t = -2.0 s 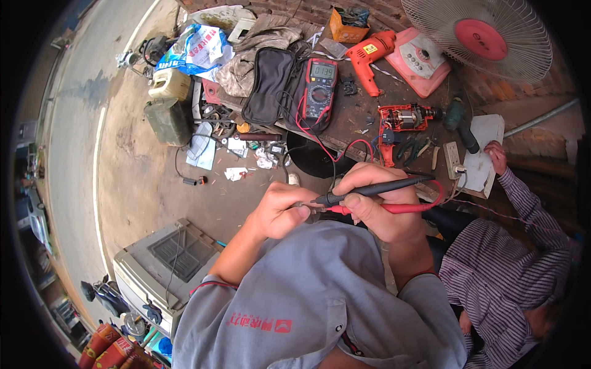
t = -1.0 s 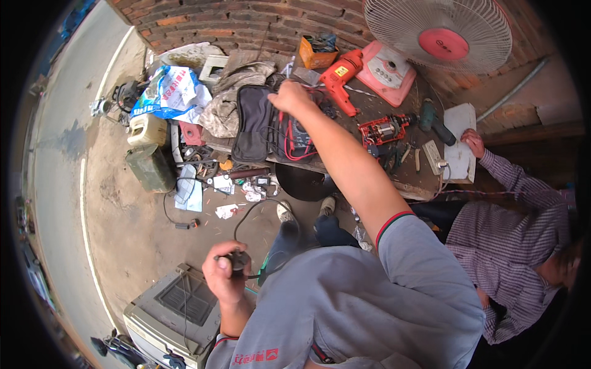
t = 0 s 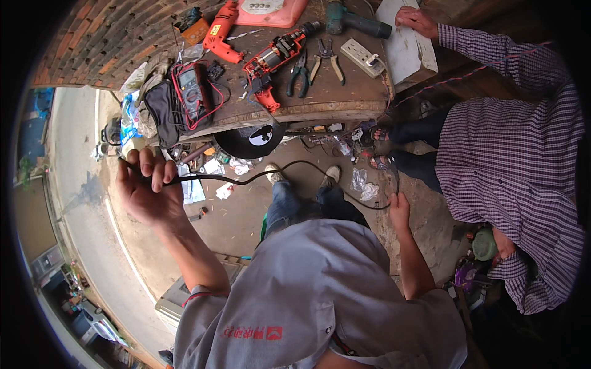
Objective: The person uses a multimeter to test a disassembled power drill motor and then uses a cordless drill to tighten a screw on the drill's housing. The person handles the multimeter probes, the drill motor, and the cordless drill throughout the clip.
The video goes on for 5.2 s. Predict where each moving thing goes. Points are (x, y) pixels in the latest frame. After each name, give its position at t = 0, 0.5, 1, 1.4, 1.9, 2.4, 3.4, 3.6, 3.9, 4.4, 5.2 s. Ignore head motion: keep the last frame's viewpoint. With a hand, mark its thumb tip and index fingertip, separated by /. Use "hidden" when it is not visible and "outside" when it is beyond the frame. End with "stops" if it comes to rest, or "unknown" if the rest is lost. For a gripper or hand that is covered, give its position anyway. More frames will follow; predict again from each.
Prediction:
black power cord with plug: (294, 163) (339, 170) (321, 151) (296, 130) (316, 143) (292, 119) (295, 128) (300, 128) (305, 130) (309, 136) (317, 142)
beige-handled wire strippers: (326, 59) (326, 59) (326, 59) (326, 59) (326, 59) (328, 61) (333, 144) (325, 146) (319, 144) (317, 145) (328, 155)
left hand: (121, 162)/(135, 163) (331, 161)/(342, 161) (311, 134)/(322, 136) (260, 90)/(273, 93) (314, 152)/(317, 153) (298, 134)/(308, 129) (288, 143)/(292, 141) (291, 143)/(296, 142) (296, 142)/(300, 141) (302, 139)/(303, 144) (311, 146)/(308, 142)
right hand: (393, 194)/(391, 200) (345, 175)/(342, 165) (322, 158)/(325, 153) (316, 156)/(320, 151) (321, 166)/(321, 157) (322, 72)/(344, 66) (339, 167)/(330, 151) (330, 171)/(322, 152) (322, 165)/(314, 143) (317, 167)/(314, 146) (323, 170)/(322, 168)

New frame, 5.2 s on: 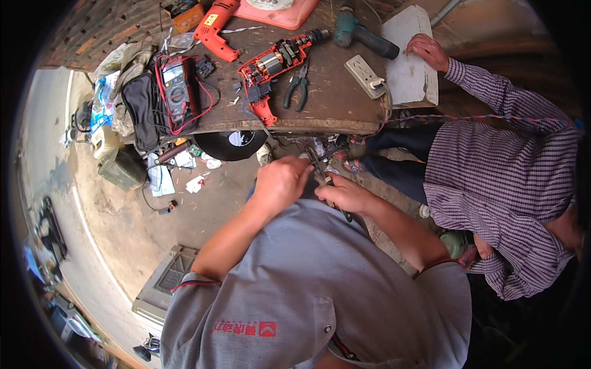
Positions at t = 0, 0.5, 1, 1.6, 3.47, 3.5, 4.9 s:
black power cord with plug: (314, 164) (333, 169) (336, 164) (333, 177) (321, 170) (320, 167) (326, 154)
beige-handled wire strippers: (326, 180) (328, 175) (370, 160) (357, 157) (353, 170) (353, 168) (355, 179)
left hand: (309, 169)/(305, 163) (314, 173)/(317, 188) (318, 163)/(324, 181) (327, 189)/(332, 191) (337, 184)/(312, 180) (339, 183)/(309, 180) (321, 173)/(321, 167)
right hand: (317, 192)/(314, 187) (316, 177)/(317, 153) (346, 164)/(348, 152) (342, 157)/(330, 160) (360, 170)/(360, 157) (359, 171)/(359, 157) (352, 188)/(354, 169)

